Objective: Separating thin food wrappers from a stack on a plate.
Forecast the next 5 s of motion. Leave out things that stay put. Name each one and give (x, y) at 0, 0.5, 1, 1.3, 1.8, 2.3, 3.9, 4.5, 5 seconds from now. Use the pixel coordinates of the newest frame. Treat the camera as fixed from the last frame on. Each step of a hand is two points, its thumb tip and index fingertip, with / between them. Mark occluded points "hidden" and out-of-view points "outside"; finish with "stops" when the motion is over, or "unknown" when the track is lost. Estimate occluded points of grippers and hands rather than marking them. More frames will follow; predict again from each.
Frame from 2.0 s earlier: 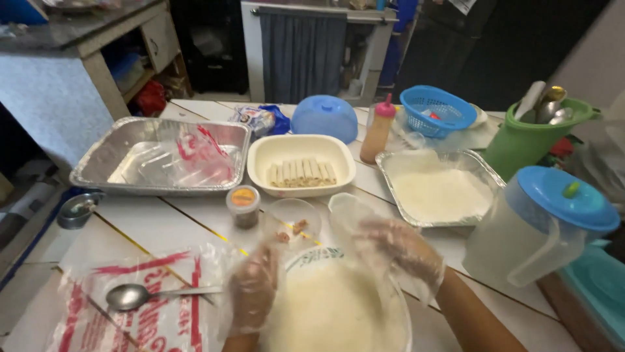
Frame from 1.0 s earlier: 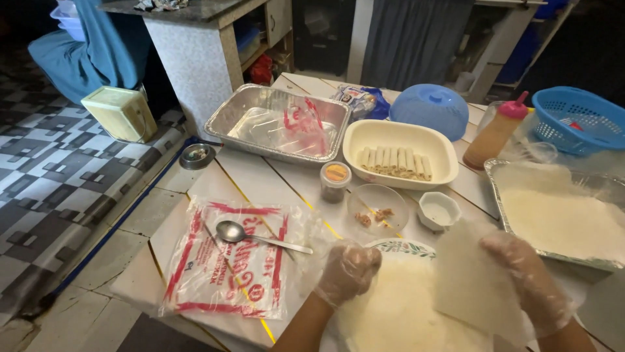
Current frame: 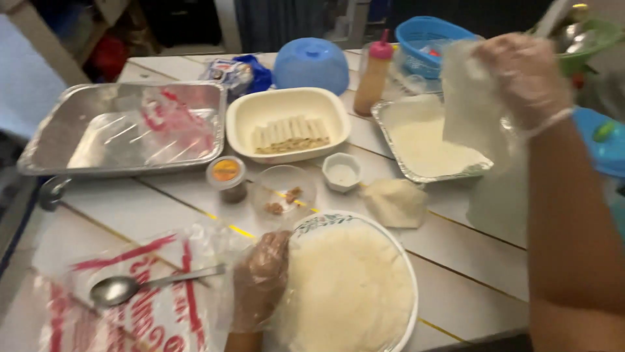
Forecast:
thin translucent spring roll wrapper: (474, 103) (419, 111) (421, 143) hidden hidden hidden hidden hidden hidden
thin translucent spring roll wrapper: hidden hidden hidden hidden hidden (323, 303) (353, 321) (361, 282) (350, 281)
left hand: (279, 247)/(288, 232) (274, 250)/(279, 235) (270, 239)/(274, 226) (266, 238)/(271, 226) (255, 238)/(261, 226) (223, 240)/(225, 228) (315, 321)/(313, 306) (303, 295)/(281, 267) (328, 329)/(323, 310)
right hand: (487, 59)/(478, 54) (475, 71)/(472, 72) (462, 60)/(453, 48) (425, 120)/(424, 123) (425, 137)/(430, 111) (318, 285)/(309, 246) (381, 289)/(370, 238) (392, 273)/(387, 274) (343, 335)/(341, 309)

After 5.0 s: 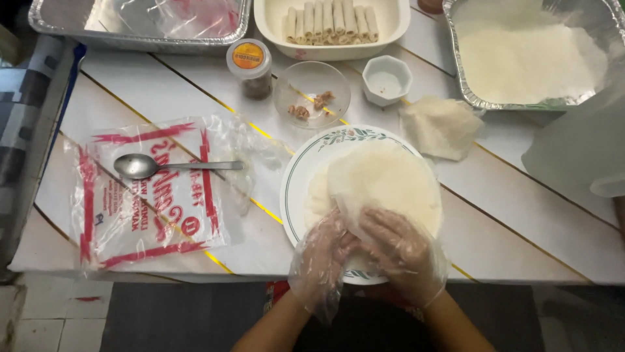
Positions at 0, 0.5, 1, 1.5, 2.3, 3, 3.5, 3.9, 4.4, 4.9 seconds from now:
thin translucent spring roll wrapper: (381, 194) (381, 190) (384, 234) (381, 232) (370, 226) (401, 229) (398, 229) (379, 217) (368, 217) (359, 218)
left hand: (348, 234)/(346, 216) (345, 221)/(348, 204) (350, 216)/(352, 216) (334, 203)/(337, 201) (369, 226)/(372, 232) (370, 208)/(374, 215) (366, 209)/(356, 236) (353, 195)/(360, 207) (365, 227)/(366, 216) (364, 215)/(364, 221)
right hand: (362, 243)/(365, 218) (370, 230)/(369, 216) (427, 219)/(420, 221) (419, 221)/(418, 213) (411, 234)/(409, 228) (404, 183)/(402, 192) (405, 185)/(398, 185) (397, 157)/(407, 138) (385, 213)/(380, 209) (379, 219)/(375, 213)

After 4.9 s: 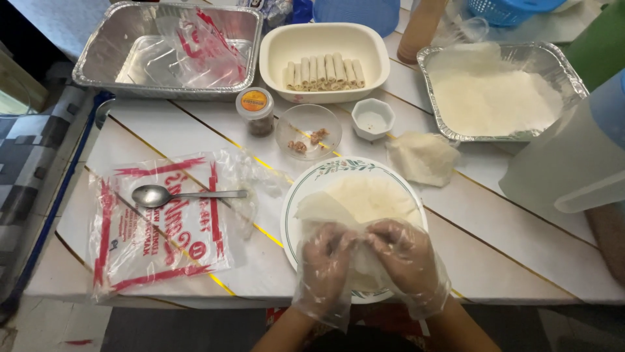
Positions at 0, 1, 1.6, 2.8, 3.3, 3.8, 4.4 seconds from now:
thin translucent spring roll wrapper: (352, 240) (358, 242) (365, 246) (365, 253) (368, 247) stops
left hand: (354, 234)/(355, 241) (357, 242)/(354, 275) (365, 252)/(367, 250) (362, 253)/(357, 250) (359, 261)/(344, 242) (358, 255)/(366, 248) (363, 242)/(366, 250)
right hand: (368, 238)/(364, 233) (378, 233)/(371, 236) (376, 234)/(378, 240) (369, 246)/(373, 237) (373, 253)/(369, 239) (369, 243)/(376, 237) (376, 242)/(377, 237)

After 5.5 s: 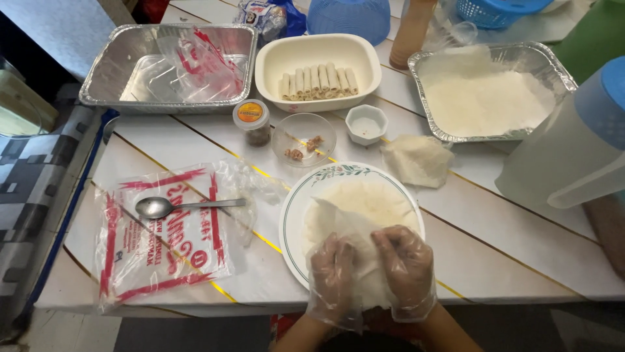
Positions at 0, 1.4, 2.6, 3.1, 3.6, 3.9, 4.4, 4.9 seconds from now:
thin translucent spring roll wrapper: (359, 249) (367, 250) (365, 251) (366, 243) (362, 242) (372, 252) (373, 236) (373, 254)
left hand: (351, 246)/(346, 245) (354, 237)/(362, 247) (347, 229)/(351, 228) (350, 237)/(355, 232) (342, 222)/(343, 216) (365, 226)/(367, 233) (357, 226)/(359, 230) (366, 219)/(361, 228)
right hand: (375, 238)/(376, 240) (377, 233)/(366, 222) (374, 232)/(371, 227) (387, 221)/(383, 218) (383, 229)/(379, 227) (381, 234)/(378, 219) (393, 214)/(388, 220) (388, 224)/(380, 222)

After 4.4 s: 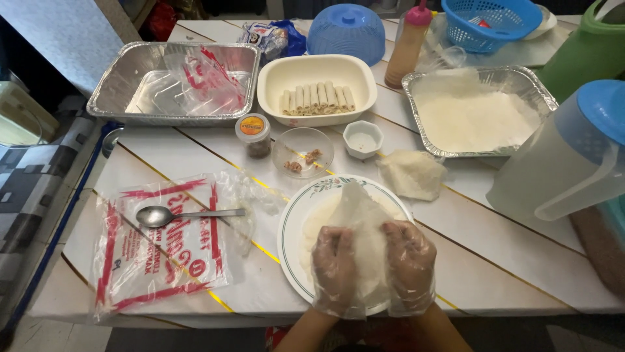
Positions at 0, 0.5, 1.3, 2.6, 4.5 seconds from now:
thin translucent spring roll wrapper: (367, 244) (367, 263) (368, 245) (371, 250) (379, 263)
left hand: (351, 235)/(354, 239) (360, 228)/(356, 237) (336, 227)/(332, 236) (340, 213)/(345, 223) (362, 218)/(365, 226)
right hand: (386, 224)/(381, 230) (381, 233)/(374, 232) (401, 222)/(399, 222) (404, 219)/(396, 231) (401, 221)/(392, 224)

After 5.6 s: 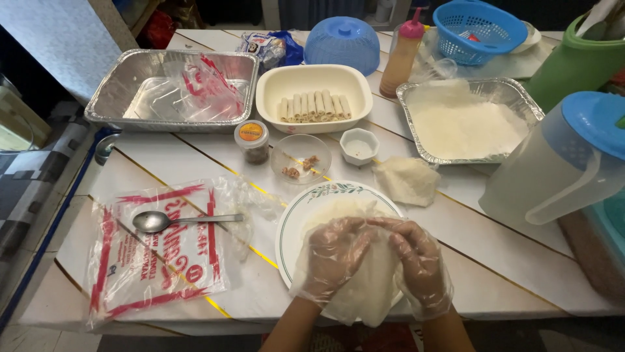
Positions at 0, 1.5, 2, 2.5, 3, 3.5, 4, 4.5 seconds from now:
thin translucent spring roll wrapper: (371, 269) (366, 264) (372, 265) (371, 249) (370, 247) (372, 251) (362, 257) (367, 250)
left hand: (369, 239)/(364, 224) (348, 232)/(352, 233) (367, 230)/(362, 232) (336, 220)/(340, 232) (324, 218)/(329, 229) (332, 234)/(348, 234) (322, 228)/(327, 227) (320, 216)/(317, 218)
right hand: (393, 237)/(382, 234) (379, 235)/(378, 230) (379, 236)/(378, 224) (412, 219)/(411, 218) (416, 219)/(417, 220) (408, 233)/(405, 215) (401, 231)/(402, 231) (412, 220)/(410, 232)

